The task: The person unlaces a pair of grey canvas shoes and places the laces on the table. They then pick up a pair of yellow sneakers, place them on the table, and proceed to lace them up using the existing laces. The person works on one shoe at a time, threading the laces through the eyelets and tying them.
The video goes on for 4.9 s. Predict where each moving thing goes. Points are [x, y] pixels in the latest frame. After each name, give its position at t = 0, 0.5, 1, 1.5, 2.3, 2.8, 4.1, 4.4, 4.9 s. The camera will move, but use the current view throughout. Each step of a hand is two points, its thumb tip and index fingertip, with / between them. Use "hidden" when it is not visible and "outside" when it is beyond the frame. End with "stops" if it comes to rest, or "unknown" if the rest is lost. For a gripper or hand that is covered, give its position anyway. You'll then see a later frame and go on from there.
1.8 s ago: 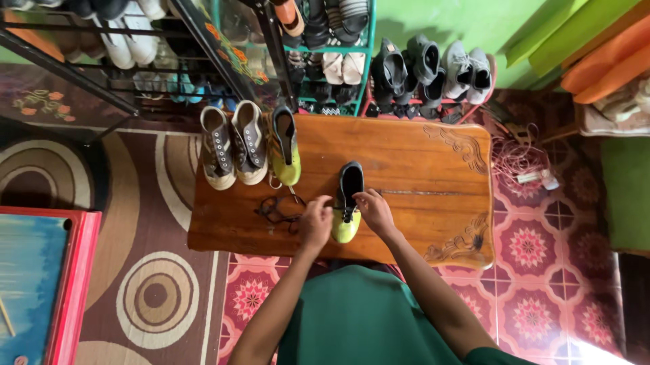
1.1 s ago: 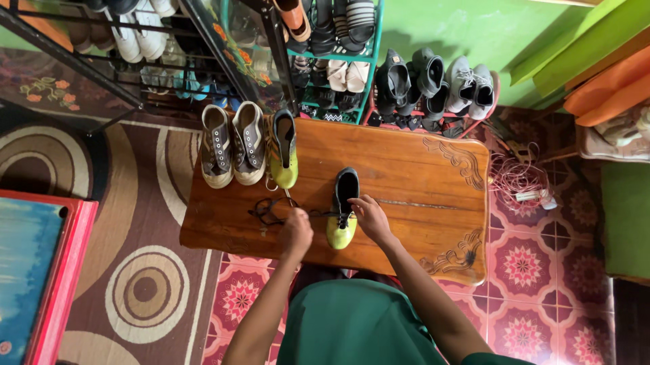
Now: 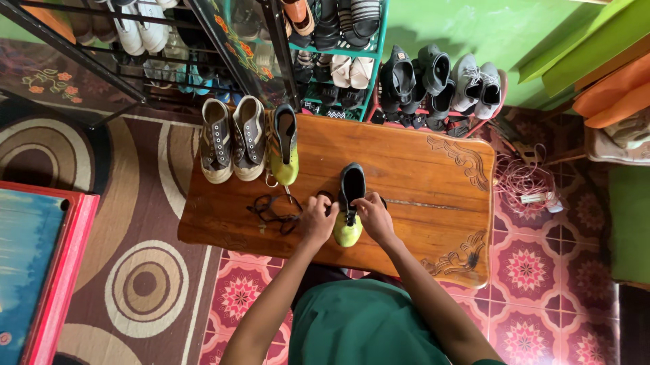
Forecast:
black shoelace: [343, 209] [350, 212] [361, 210] [363, 205] [361, 206] [368, 208] [362, 209] [361, 207] [356, 210]
left hand: [336, 205]/[328, 203] [341, 202]/[337, 204] [337, 203]/[332, 206] [340, 202]/[336, 205] [341, 203]/[336, 205] [340, 203]/[335, 205] [354, 210]/[352, 204] [355, 212]/[353, 210] [337, 210]/[337, 209]
right hand: [357, 206]/[353, 204] [346, 214]/[348, 212] [364, 213]/[367, 213] [350, 211]/[344, 208] [347, 210]/[346, 206] [383, 200]/[387, 199] [360, 197]/[360, 182] [359, 199]/[358, 192] [362, 199]/[362, 193]

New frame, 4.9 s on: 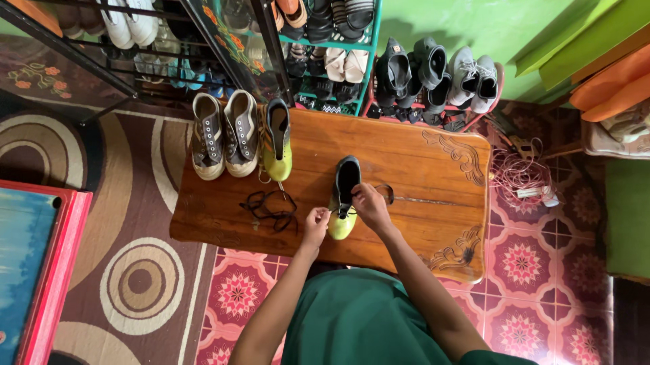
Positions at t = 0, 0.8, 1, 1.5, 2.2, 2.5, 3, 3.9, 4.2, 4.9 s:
black shoelace: [349, 209] [346, 215] [337, 214] [353, 212] [353, 208] [344, 210] [343, 207] [358, 204] stops
left hand: [330, 209]/[330, 208] [326, 211]/[325, 212] [308, 210]/[306, 211] [349, 214]/[345, 214] [348, 212]/[347, 210] [321, 200]/[321, 201] [334, 200]/[328, 204] stops
right hand: [354, 198]/[354, 192] [355, 202]/[355, 195] [353, 204]/[351, 199] [355, 202]/[353, 198] [353, 201]/[350, 198] [356, 199]/[353, 196] [347, 200]/[344, 199] [363, 207]/[361, 205] [349, 216]/[348, 207] [369, 208]/[378, 191]

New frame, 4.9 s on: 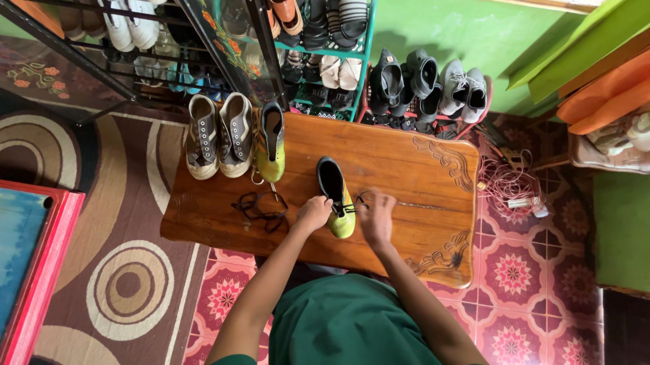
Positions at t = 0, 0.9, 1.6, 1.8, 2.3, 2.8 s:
black shoelace: [354, 206] [361, 206] [367, 204] [363, 204] [378, 207] [372, 208]
left hand: [331, 200]/[326, 206] [331, 199]/[326, 208] [331, 200]/[325, 206] [338, 206]/[331, 208] [342, 217]/[342, 215] [318, 213]/[314, 207]
right hand: [362, 209]/[372, 193] [373, 202]/[377, 197] [384, 207]/[388, 203] [367, 209]/[372, 200] [347, 198]/[346, 177] [346, 200]/[343, 191]

